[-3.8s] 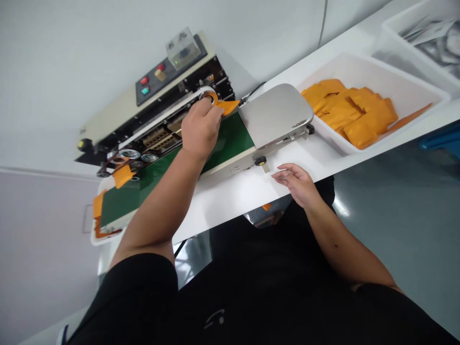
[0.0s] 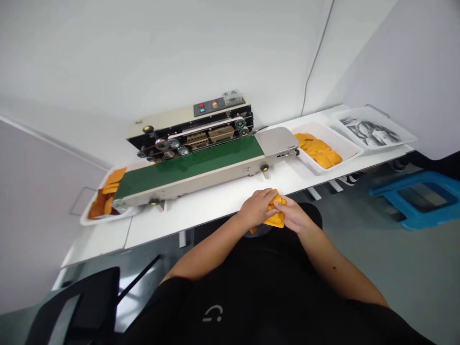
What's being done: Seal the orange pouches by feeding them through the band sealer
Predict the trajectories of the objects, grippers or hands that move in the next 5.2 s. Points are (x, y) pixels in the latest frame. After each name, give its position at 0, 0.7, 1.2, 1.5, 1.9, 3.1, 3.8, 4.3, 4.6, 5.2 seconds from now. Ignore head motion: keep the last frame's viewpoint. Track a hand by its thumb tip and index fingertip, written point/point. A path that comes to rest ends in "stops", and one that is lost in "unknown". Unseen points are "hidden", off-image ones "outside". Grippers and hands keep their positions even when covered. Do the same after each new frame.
orange pouch: (275, 202) (264, 135) (257, 124) (248, 126) (195, 141) (195, 141) (195, 141) (195, 141) (195, 141) hidden
orange pouch: hidden (279, 183) (280, 181) (280, 180) (274, 180) (255, 129) (230, 134) stops
orange pouch: hidden hidden hidden hidden hidden (282, 174) (279, 174) (272, 179) (267, 150) (252, 129)
stack of orange pouches: (275, 213) (279, 187) (280, 185) (280, 184) (274, 187) hidden hidden hidden hidden hidden
left hand: (278, 211)/(278, 194) (254, 146)/(258, 147) (246, 132)/(245, 136) (237, 135)/(240, 135) (266, 186)/(266, 179) (249, 132)/(249, 134) (249, 155)/(250, 148) (269, 188)/(274, 187) (260, 157)/(261, 157) (246, 133)/(246, 136)
right hand: (273, 203)/(271, 197) (278, 184)/(273, 177) (279, 181)/(274, 175) (279, 180)/(274, 175) (272, 180)/(271, 178) (281, 175)/(277, 168) (282, 171)/(278, 171) (279, 174)/(271, 176) (285, 168)/(275, 171) (283, 169)/(274, 172)

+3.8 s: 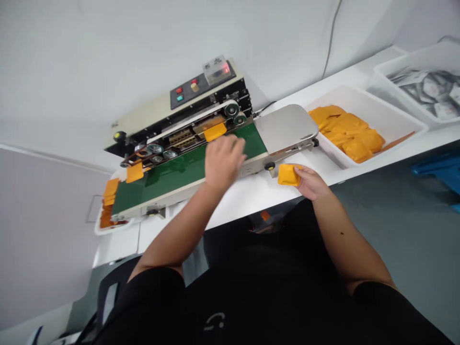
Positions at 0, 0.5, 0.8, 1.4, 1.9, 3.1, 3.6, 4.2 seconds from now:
orange pouch: (288, 174) (277, 187) (266, 151) (246, 118) (219, 130) stops
bunch of orange pouches: hidden hidden hidden hidden hidden (351, 142) (354, 133) (359, 121)
left hand: (245, 156)/(245, 145) (273, 197)/(280, 194) (259, 160)/(261, 157) (240, 123)/(241, 127) (242, 162)/(238, 155) (254, 209)/(254, 208) stops
right hand: (292, 168)/(288, 167) (287, 176)/(277, 177) (296, 163)/(283, 167) (294, 163)/(282, 168) (296, 164)/(283, 169) (351, 154)/(346, 136) unknown

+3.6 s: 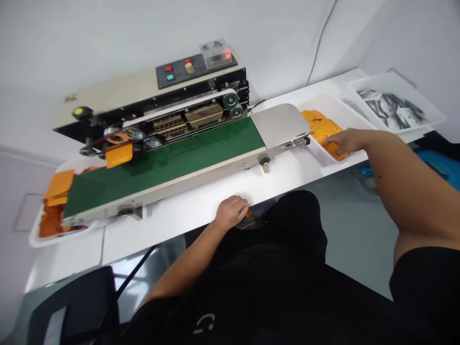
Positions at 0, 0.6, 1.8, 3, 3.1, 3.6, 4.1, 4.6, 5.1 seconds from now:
bunch of orange pouches: (335, 135) (339, 125) (276, 180) (280, 187) (281, 187) (281, 184) (285, 183) (284, 184) (270, 189)
orange pouch: hidden hidden hidden hidden hidden (261, 135) (249, 121) (239, 111) (144, 160)
left hand: (247, 205)/(247, 205) (246, 204)/(247, 206) (283, 193)/(282, 180) (278, 203)/(283, 204) (279, 204)/(283, 205) (244, 144)/(246, 146) unknown

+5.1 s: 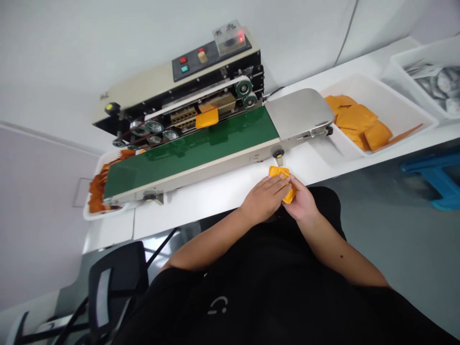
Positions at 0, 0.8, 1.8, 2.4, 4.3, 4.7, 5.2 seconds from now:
orange pouch: hidden hidden (251, 99) (147, 148) (147, 148) (147, 148) hidden
orange pouch: hidden hidden hidden hidden (264, 93) (186, 131) (186, 131)
right hand: (287, 176)/(285, 173) (290, 178)/(289, 172) (296, 177)/(296, 172) (289, 179)/(290, 173) unknown

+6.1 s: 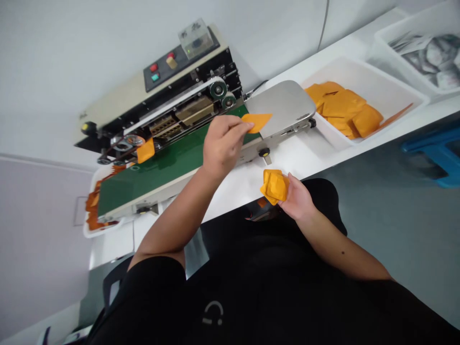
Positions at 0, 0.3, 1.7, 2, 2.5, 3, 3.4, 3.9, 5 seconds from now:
bunch of orange pouches: (275, 187) (278, 184) (273, 185) (270, 189) (267, 183) (272, 184) (277, 179) (279, 180) (268, 180)
orange pouch: (257, 122) (246, 99) (138, 165) (138, 165) (138, 165) (138, 165) (138, 165) (138, 165) hidden
orange pouch: hidden hidden hidden hidden hidden (267, 149) (241, 95) (229, 98) (108, 167)
left hand: (243, 130)/(250, 125) (234, 110)/(233, 113) (278, 206)/(281, 191) (272, 203)/(277, 195) (270, 200)/(278, 196) (263, 160)/(271, 153) (234, 104)/(234, 103) (223, 108)/(225, 110) (275, 201)/(280, 190)
right hand: (286, 173)/(276, 172) (288, 172)/(281, 171) (279, 177)/(273, 174) (275, 180)/(270, 179) (274, 175)/(267, 175) (279, 174)/(272, 169) (285, 170)/(279, 167) (287, 170)/(284, 166) (276, 178)/(273, 178)

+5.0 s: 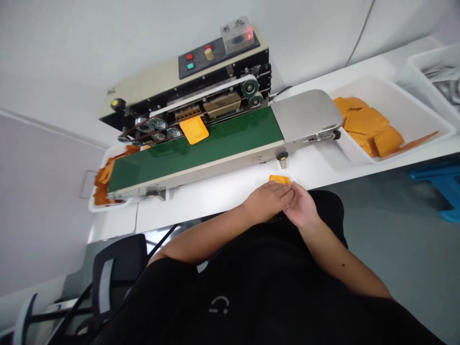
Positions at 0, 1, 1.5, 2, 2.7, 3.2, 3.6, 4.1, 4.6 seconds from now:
bunch of orange pouches: (280, 183) (295, 196) (284, 183) (286, 181) (287, 182) (290, 181) (290, 182) (285, 182) (290, 189)
orange pouch: hidden hidden (273, 107) (277, 104) (277, 106) (262, 98) (244, 106) (214, 117) (214, 117)
left hand: (286, 205)/(292, 195) (285, 191)/(293, 190) (261, 112)/(265, 112) (267, 110)/(269, 97) (265, 105)/(265, 108) (254, 103)/(255, 103) (248, 121)/(245, 109) (283, 199)/(287, 183) (284, 196)/(290, 198)
right hand: (289, 183)/(286, 182) (289, 182)/(286, 179) (288, 184)/(290, 177) (291, 181)/(293, 175) (292, 182)/(293, 177) (295, 181)/(297, 175) (296, 182)/(297, 176) (293, 183)/(292, 178) (294, 184)/(291, 179)

